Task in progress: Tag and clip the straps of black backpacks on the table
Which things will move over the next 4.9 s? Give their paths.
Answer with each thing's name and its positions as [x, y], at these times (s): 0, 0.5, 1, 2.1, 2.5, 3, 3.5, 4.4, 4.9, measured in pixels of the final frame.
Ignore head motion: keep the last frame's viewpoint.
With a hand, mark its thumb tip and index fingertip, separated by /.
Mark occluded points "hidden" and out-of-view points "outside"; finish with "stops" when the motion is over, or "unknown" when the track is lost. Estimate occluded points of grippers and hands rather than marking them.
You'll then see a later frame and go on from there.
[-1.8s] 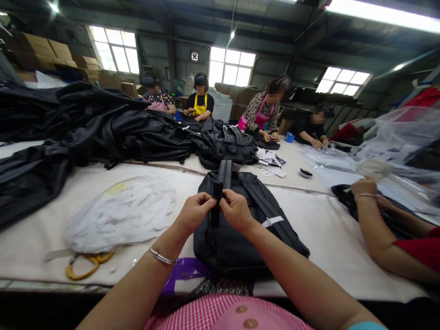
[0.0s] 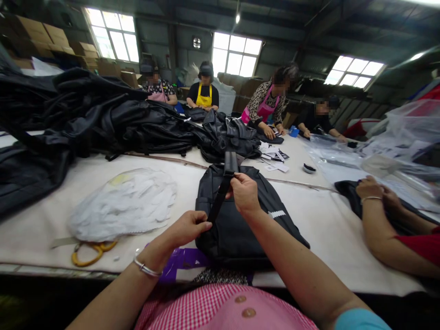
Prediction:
black backpack: [244, 216] [243, 217] [246, 217] [249, 216] [250, 215] stops
left hand: [211, 224]/[202, 229] [216, 216]/[218, 208] [230, 203]/[230, 198] [221, 159]/[221, 167] [212, 162]/[211, 170] [205, 153]/[207, 162] [200, 202]/[204, 205] [203, 222]/[204, 203] [222, 215]/[220, 219]
right hand: [229, 178]/[228, 175] [231, 175]/[229, 172] [228, 177]/[227, 172] [212, 203]/[212, 203] [206, 200]/[204, 197] [209, 199]/[207, 207] [219, 198]/[226, 183] [220, 202]/[211, 191] [227, 203]/[218, 196]

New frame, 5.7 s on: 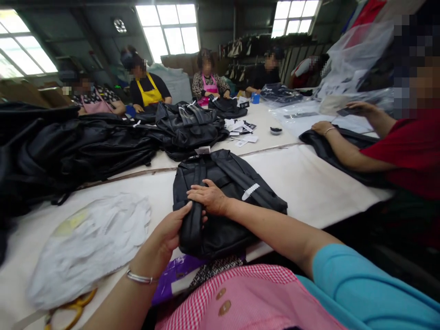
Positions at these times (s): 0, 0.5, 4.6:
right hand: [197, 205]/[188, 199] [196, 210]/[186, 206] [199, 203]/[199, 205]

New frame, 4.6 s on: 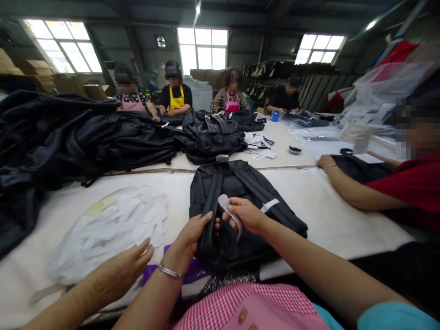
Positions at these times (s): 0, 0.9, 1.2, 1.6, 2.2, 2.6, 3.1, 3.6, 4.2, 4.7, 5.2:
white serrated strap tie: [230, 214] [241, 228] [233, 225] [235, 228] [233, 224] [216, 213] [216, 213] [215, 210] [216, 212] [208, 210] [212, 213]
right hand: [225, 207]/[224, 209] [224, 220]/[226, 222] [221, 214]/[224, 218] [219, 209]/[227, 216] [220, 209]/[225, 217] [222, 214]/[226, 219] [228, 213]/[225, 211] [211, 207]/[213, 211] [212, 212]/[213, 215] [207, 208]/[209, 210] [217, 213]/[206, 206]

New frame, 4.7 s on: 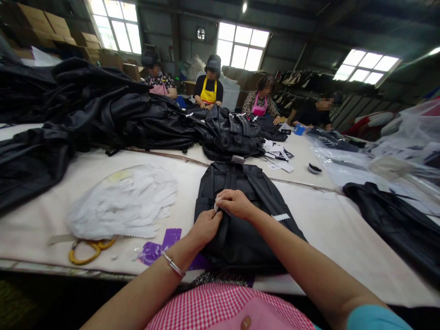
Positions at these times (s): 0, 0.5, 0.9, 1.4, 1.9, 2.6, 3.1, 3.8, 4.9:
black backpack: [245, 216] [244, 215] [244, 216] [244, 215] [243, 216] [247, 216] [250, 216] [251, 215] [260, 215]
white serrated strap tie: [218, 205] [221, 209] [221, 211] [222, 211] [219, 212] [220, 208] [224, 207] [224, 208] [250, 216]
left hand: [223, 211]/[224, 222] [224, 212]/[227, 219] [224, 214]/[227, 221] [224, 214]/[227, 221] [224, 214]/[225, 223] [224, 212]/[226, 217] [223, 205]/[224, 215] [228, 206]/[226, 217] [240, 233]/[239, 231]
right hand: [218, 203]/[218, 206] [226, 211]/[215, 201] [227, 211]/[216, 209] [224, 211]/[217, 208] [216, 208]/[218, 209] [229, 196]/[233, 205] [228, 209]/[234, 221] [231, 207]/[236, 218] [260, 242]/[253, 236]

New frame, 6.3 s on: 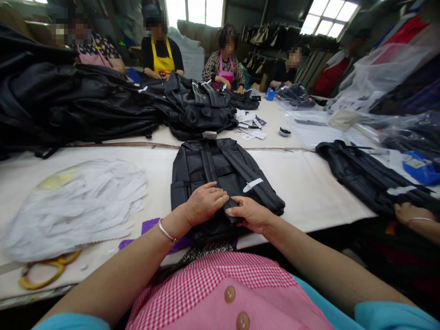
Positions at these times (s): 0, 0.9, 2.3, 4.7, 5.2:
black backpack: [221, 188] [222, 187] [221, 194] [263, 188] [262, 182]
left hand: [223, 204]/[232, 202] [200, 223]/[225, 207] [190, 199]/[184, 196] [224, 185]/[216, 185] [236, 193]/[236, 203]
right hand: [224, 212]/[222, 204] [257, 185]/[262, 185] [249, 187]/[258, 172] unknown

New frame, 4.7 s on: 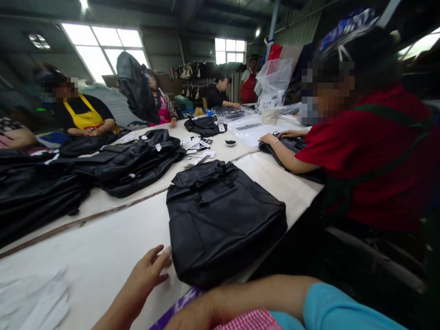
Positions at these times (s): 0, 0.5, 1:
black backpack: [221, 218] [218, 212] [214, 212]
left hand: [171, 244]/[168, 244] [184, 252]/[194, 259] [173, 242]/[173, 247]

